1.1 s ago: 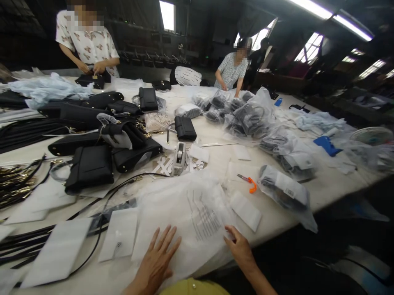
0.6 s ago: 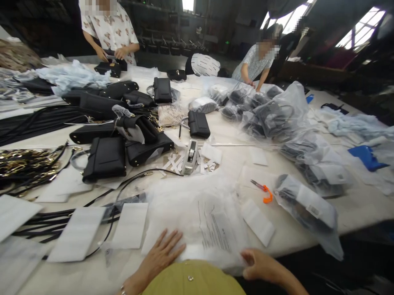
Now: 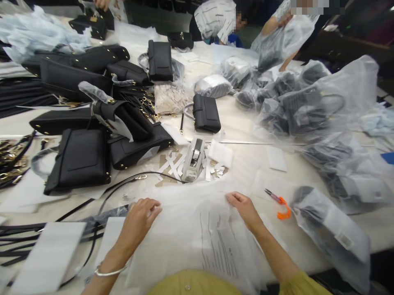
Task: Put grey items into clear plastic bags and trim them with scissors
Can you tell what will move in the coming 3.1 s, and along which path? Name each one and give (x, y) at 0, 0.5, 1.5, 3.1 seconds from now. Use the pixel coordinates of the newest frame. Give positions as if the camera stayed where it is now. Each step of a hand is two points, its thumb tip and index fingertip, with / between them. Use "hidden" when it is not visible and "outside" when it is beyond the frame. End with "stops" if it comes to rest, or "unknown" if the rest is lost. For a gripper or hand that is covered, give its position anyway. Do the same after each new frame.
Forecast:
left hand: (161, 207)/(158, 205) (157, 194)/(152, 197) (135, 251)/(132, 235) (183, 226)/(188, 208)
right hand: (227, 195)/(226, 200) (223, 184)/(223, 183) (200, 220)/(201, 204) (238, 248)/(241, 241)

